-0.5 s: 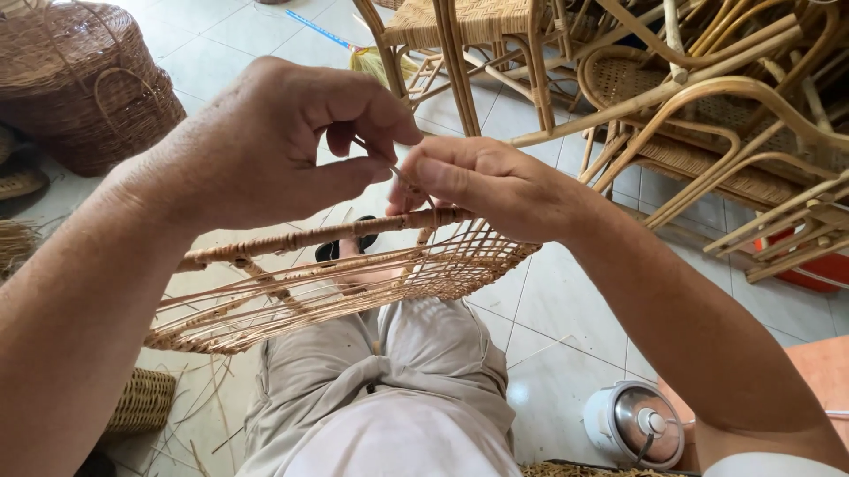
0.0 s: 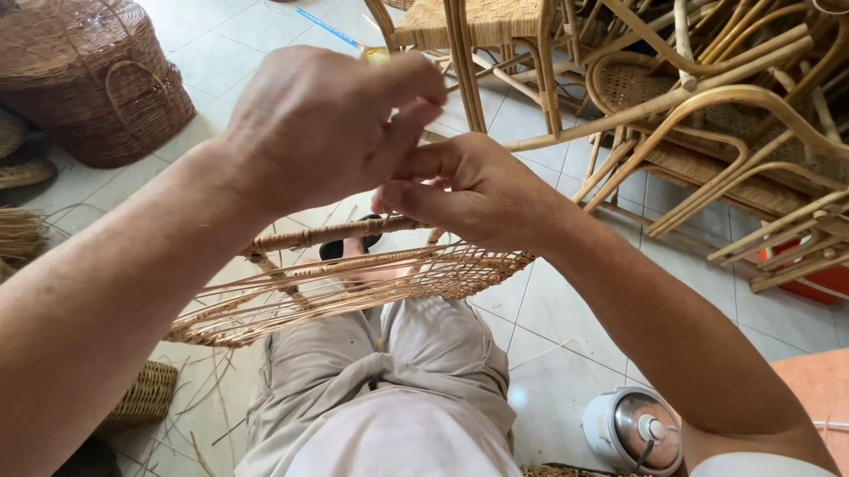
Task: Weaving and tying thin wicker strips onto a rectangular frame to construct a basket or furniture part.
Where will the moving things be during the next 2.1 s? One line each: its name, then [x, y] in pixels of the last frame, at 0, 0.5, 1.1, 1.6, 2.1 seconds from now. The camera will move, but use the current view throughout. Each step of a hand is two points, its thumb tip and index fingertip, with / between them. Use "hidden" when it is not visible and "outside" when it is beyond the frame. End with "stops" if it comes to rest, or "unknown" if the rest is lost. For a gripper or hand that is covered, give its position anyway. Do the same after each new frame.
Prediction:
thin wicker strip: [387, 180] [387, 173] [398, 202] [411, 188] [413, 199]
left hand: [424, 113]/[412, 101] [427, 74]/[409, 75] [375, 204]/[384, 192] [383, 176]/[381, 172] [385, 185]/[370, 200]
right hand: [388, 200]/[375, 204] [397, 203]/[384, 214] [407, 222]/[408, 214] [424, 204]/[421, 207] [432, 209]/[421, 210]

